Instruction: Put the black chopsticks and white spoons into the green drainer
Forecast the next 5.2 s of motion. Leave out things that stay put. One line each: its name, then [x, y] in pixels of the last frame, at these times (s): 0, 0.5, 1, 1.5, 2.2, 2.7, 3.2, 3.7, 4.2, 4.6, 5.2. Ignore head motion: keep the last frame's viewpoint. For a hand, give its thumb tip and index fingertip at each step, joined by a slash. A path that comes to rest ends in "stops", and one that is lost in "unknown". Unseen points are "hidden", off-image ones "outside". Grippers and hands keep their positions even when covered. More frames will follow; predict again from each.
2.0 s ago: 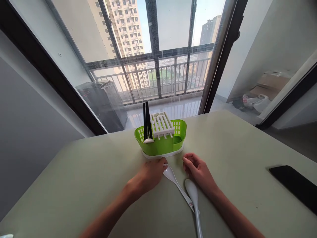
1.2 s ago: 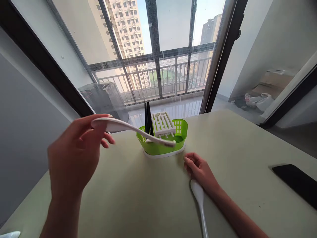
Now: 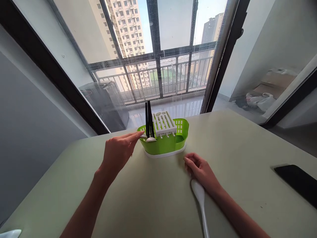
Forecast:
white spoon: [202, 205] [202, 205] [202, 205] [202, 205] [185, 180] [170, 164] [103, 132] [124, 129] [131, 135] [138, 136] [184, 120]
left hand: [139, 138]/[144, 134] [137, 141]/[141, 135] [163, 189]/[167, 180] [214, 219]/[193, 182] [182, 186]/[182, 170] [169, 159]/[175, 168] [111, 126]/[112, 128] [124, 127]/[126, 127] [135, 138]/[135, 133] [133, 136]/[134, 130] [147, 155]/[147, 140]
right hand: [184, 157]/[184, 162] [184, 157]/[184, 162] [184, 157]/[184, 161] [190, 152]/[190, 159] [192, 152]/[191, 157] [192, 152]/[192, 158] [192, 153]/[191, 159] [191, 152]/[190, 158] stops

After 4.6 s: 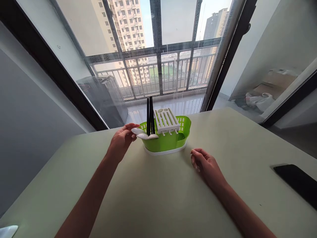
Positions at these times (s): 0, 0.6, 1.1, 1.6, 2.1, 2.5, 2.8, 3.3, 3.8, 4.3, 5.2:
green plastic drainer: [165, 135] [165, 135] [181, 129] [192, 124] [205, 122] stops
white spoon: [139, 132] [186, 118] stops
left hand: [133, 133]/[135, 127] [148, 152]/[147, 137] unknown
right hand: [193, 151]/[192, 156] [191, 151]/[190, 158] [185, 153]/[186, 160] [188, 148]/[186, 158] [190, 147]/[186, 157] [185, 151]/[184, 161] [183, 155]/[182, 164] stops

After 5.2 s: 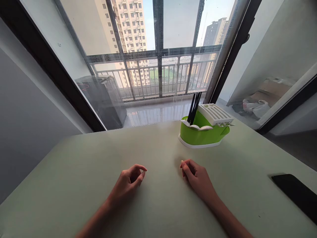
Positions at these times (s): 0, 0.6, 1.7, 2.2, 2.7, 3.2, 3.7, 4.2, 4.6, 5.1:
right hand: [181, 162]/[181, 171] [182, 163]/[181, 172] [182, 163]/[181, 171] [181, 163]/[181, 172] [182, 162]/[181, 171] [199, 156]/[200, 152] [215, 154]/[228, 138] [211, 155]/[221, 139] [211, 156]/[219, 139] [218, 154]/[224, 142]

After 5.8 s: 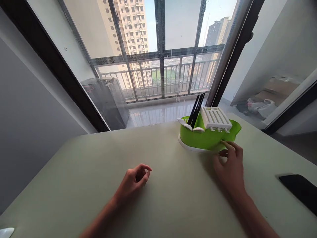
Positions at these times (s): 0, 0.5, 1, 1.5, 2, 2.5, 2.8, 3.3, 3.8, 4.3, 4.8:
green plastic drainer: [208, 132] [204, 134] [186, 141] [173, 146] [177, 148] stops
bunch of black chopsticks: [196, 110] [196, 110] [196, 110] [196, 110] [196, 110] [159, 127] [161, 127] [155, 122] [91, 132] [68, 216] [66, 226]
left hand: [150, 172]/[151, 174] [151, 173]/[152, 175] [151, 173]/[152, 174] [149, 171]/[150, 173] [129, 142]/[130, 142] [167, 117]/[159, 114] [167, 114]/[163, 116] [155, 101]/[152, 104] [70, 120]/[74, 116] [88, 168]/[90, 172] [95, 177]/[93, 181]
right hand: [215, 156]/[219, 142] [211, 158]/[212, 148] [202, 164]/[199, 156] [191, 172]/[187, 159] [188, 173]/[196, 184] [187, 173]/[197, 183] [187, 174]/[197, 184] [187, 174]/[196, 184] [187, 174]/[196, 183] [187, 174]/[194, 184] [187, 176]/[194, 186]

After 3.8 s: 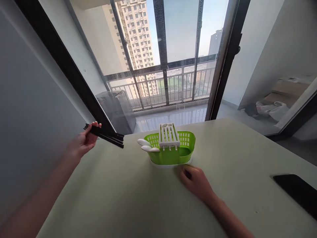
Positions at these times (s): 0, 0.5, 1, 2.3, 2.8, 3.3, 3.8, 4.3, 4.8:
bunch of black chopsticks: [105, 135] [89, 192] [87, 201] [86, 211] [91, 203] stops
white spoon: [147, 148] [147, 148] [147, 148] [147, 148] [147, 148] [147, 148] [143, 141] [138, 133] [111, 156]
white spoon: [144, 143] [144, 143] [144, 143] [144, 143] [144, 143] [142, 139] [140, 136] [137, 131] [110, 155]
white spoon: [155, 150] [155, 150] [155, 150] [155, 150] [155, 150] [155, 150] [155, 148] [139, 133] [112, 157]
left hand: [90, 127]/[93, 124] [102, 163]/[103, 167] [107, 170]/[105, 175] [109, 175]/[102, 174] [150, 164]/[141, 134] [161, 152]/[158, 144] [160, 152]/[158, 150] [137, 126]/[137, 130] [109, 138]/[107, 149]

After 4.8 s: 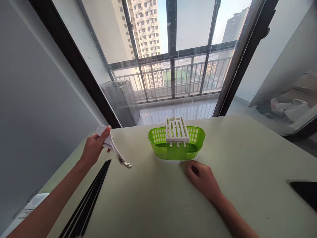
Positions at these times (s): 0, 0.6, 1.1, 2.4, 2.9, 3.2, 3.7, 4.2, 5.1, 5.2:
green plastic drainer: [177, 142] [177, 142] [177, 142] [177, 142] [177, 142] [180, 143] [157, 139] [124, 136] [120, 135] [120, 135]
white spoon: [113, 147] [110, 184] [109, 189] [109, 188] [111, 182] [113, 179] stops
white spoon: [112, 146] [107, 183] [105, 190] [102, 191] [104, 184] stops
white spoon: [114, 148] [113, 182] [115, 183] [117, 180] stops
left hand: [111, 129]/[109, 140] [125, 162]/[113, 168] [128, 167]/[115, 171] [127, 162]/[122, 164] [154, 153]/[148, 135] [190, 156]/[186, 130] [157, 137]/[157, 126] [118, 134]/[116, 125] [206, 172]/[204, 162] [205, 171]/[203, 162]

